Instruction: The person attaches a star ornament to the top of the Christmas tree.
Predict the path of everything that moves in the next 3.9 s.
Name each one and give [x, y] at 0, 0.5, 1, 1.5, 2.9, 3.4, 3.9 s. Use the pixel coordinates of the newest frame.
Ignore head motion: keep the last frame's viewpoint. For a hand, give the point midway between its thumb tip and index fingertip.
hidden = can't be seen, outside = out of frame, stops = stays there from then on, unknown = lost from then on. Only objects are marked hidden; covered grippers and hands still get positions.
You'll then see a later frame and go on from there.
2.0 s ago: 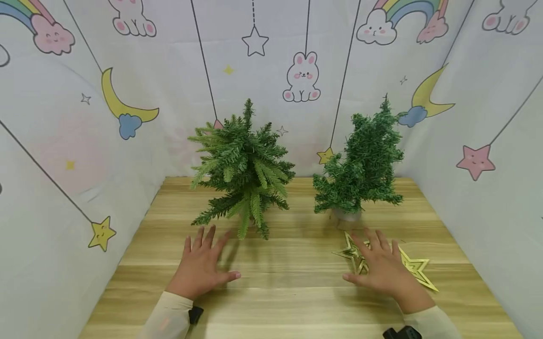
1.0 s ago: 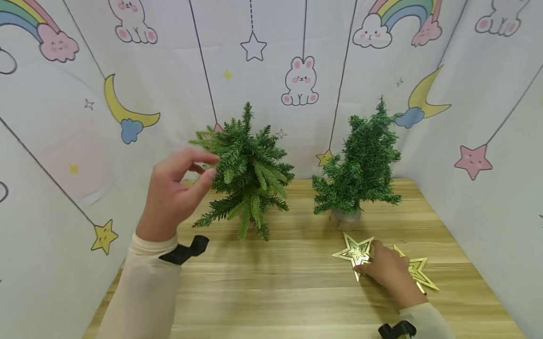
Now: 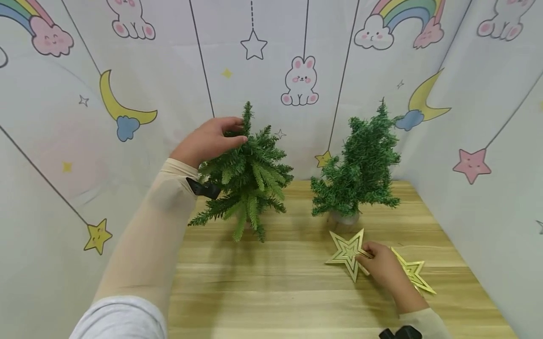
gold star tree topper: [348, 252] [343, 245] [347, 193] [315, 109] [255, 84] [253, 89] [252, 92]
right hand: [353, 255] [347, 250] [345, 202] [315, 121] [260, 94] [258, 101] [258, 102]

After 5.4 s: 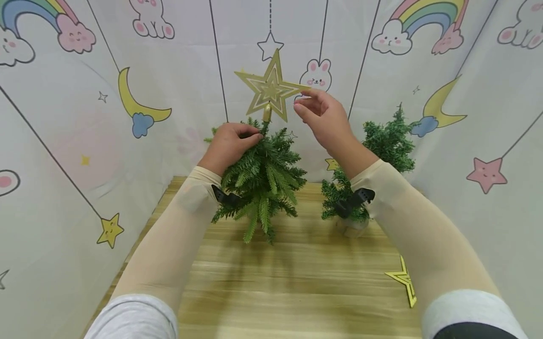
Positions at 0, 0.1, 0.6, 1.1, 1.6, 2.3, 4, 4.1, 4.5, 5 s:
gold star tree topper: [406, 278] [406, 278] [406, 278] [406, 278] [419, 277] [411, 271] [431, 257] [436, 255] [468, 236] [492, 203]
left hand: [258, 136] [257, 136] [255, 135] [252, 147] [257, 159] [322, 168] [368, 140] [371, 137] [381, 130] [378, 135]
right hand: [291, 100] [299, 102] [369, 163] [407, 246] [410, 271] [405, 258] [405, 256] unknown

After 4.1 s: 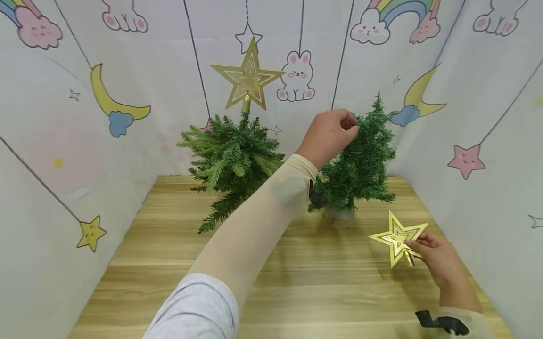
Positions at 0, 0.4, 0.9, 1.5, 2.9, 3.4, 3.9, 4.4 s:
gold star tree topper: [395, 241] [405, 230] [430, 195] [430, 80] [377, 75] stops
left hand: [352, 129] [361, 122] [358, 126] stops

